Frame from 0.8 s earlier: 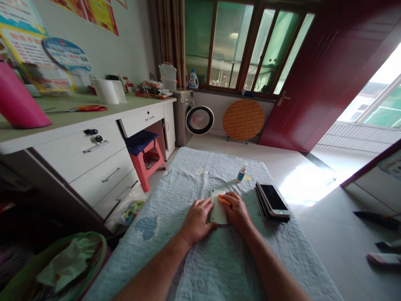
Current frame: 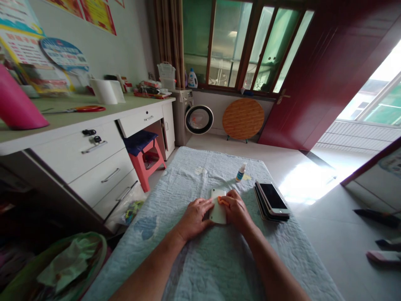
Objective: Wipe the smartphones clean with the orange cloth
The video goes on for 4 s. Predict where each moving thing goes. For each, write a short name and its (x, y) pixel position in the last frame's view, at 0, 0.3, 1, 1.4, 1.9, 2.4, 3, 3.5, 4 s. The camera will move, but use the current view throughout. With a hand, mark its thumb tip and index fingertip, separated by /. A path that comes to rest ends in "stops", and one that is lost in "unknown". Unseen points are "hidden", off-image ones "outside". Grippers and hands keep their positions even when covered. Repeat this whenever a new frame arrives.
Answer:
orange cloth: (221, 201) (221, 197) (221, 216) (224, 202) (220, 206) (225, 201) (226, 220) (224, 203) (226, 219)
right hand: (222, 203)/(219, 206) (221, 199)/(217, 201) (221, 218)/(217, 224) (224, 204)/(220, 208) (221, 206)/(219, 212) (226, 203)/(223, 206) (230, 224)/(230, 230) (226, 204)/(223, 209) (229, 224)/(222, 225)

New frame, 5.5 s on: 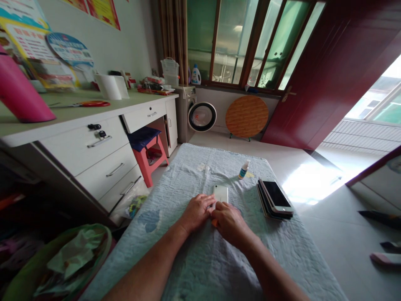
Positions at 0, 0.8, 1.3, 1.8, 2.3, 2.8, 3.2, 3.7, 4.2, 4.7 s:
orange cloth: (215, 222) (223, 196) (217, 203) (220, 188) (216, 199) (223, 188) (227, 191) (228, 192) (229, 190) (228, 200)
left hand: (213, 210)/(219, 202) (221, 222)/(219, 197) (221, 221)/(217, 195) (220, 221)/(218, 201) (222, 219)/(216, 201) (218, 221)/(218, 201) stops
right hand: (215, 220)/(213, 224) (224, 198)/(220, 199) (216, 206)/(213, 209) (222, 189)/(217, 191) (217, 199)/(210, 202) (223, 188)/(219, 188) (228, 190)/(227, 196) (229, 190)/(227, 194) (229, 189)/(227, 192) (231, 199)/(228, 203)

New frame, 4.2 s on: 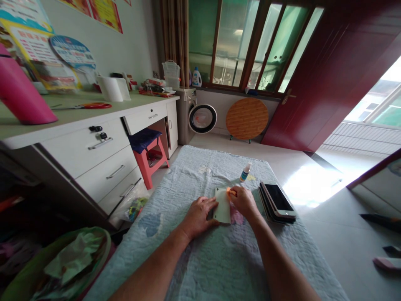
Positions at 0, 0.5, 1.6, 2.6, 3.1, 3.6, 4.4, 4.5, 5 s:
orange cloth: (231, 193) (229, 203) (231, 191) (228, 199) (229, 191) (226, 209) (221, 193) (219, 194) (225, 191)
right hand: (231, 192)/(229, 195) (232, 202)/(229, 207) (232, 191)/(229, 193) (230, 198)/(228, 201) (230, 191)/(228, 194) (229, 210)/(227, 215) (222, 192)/(219, 196) (220, 194)/(217, 197) (226, 190)/(222, 193)

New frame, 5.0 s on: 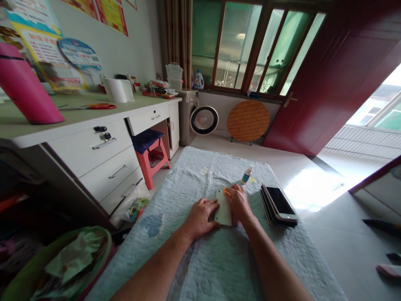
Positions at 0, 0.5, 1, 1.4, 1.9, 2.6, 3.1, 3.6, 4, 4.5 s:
orange cloth: (227, 193) (223, 190) (226, 190) (226, 190) (217, 192) (229, 191) (232, 194) (237, 220) (238, 229) (236, 231)
right hand: (227, 193)/(223, 195) (224, 188)/(223, 192) (226, 188)/(225, 192) (227, 189)/(226, 193) (219, 188)/(218, 192) (230, 189)/(229, 193) (232, 193)/(231, 198) (234, 212)/(231, 215) (234, 222)/(231, 225) (232, 226)/(229, 229)

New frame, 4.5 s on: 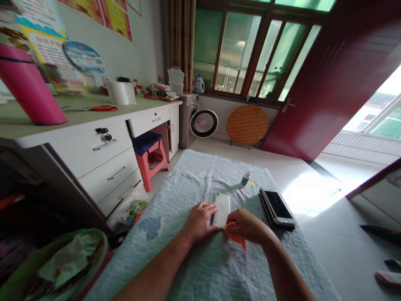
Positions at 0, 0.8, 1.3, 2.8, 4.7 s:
orange cloth: (235, 235) (226, 202) (218, 209) (225, 199) (230, 200)
right hand: (231, 229)/(228, 232) (228, 202)/(224, 205) (220, 212)/(215, 216) (225, 201)/(221, 199) (231, 203)/(228, 209)

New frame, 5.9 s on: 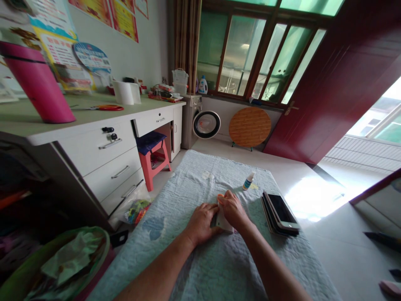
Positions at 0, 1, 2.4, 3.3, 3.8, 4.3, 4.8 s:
orange cloth: (220, 199) (234, 201) (230, 203) (230, 207) (229, 224) (231, 212) (233, 229)
right hand: (222, 202)/(220, 206) (235, 205)/(232, 209) (231, 205)/(228, 211) (230, 208)/(227, 214) (231, 226)/(223, 227) (229, 213)/(226, 216) (233, 230)/(225, 230)

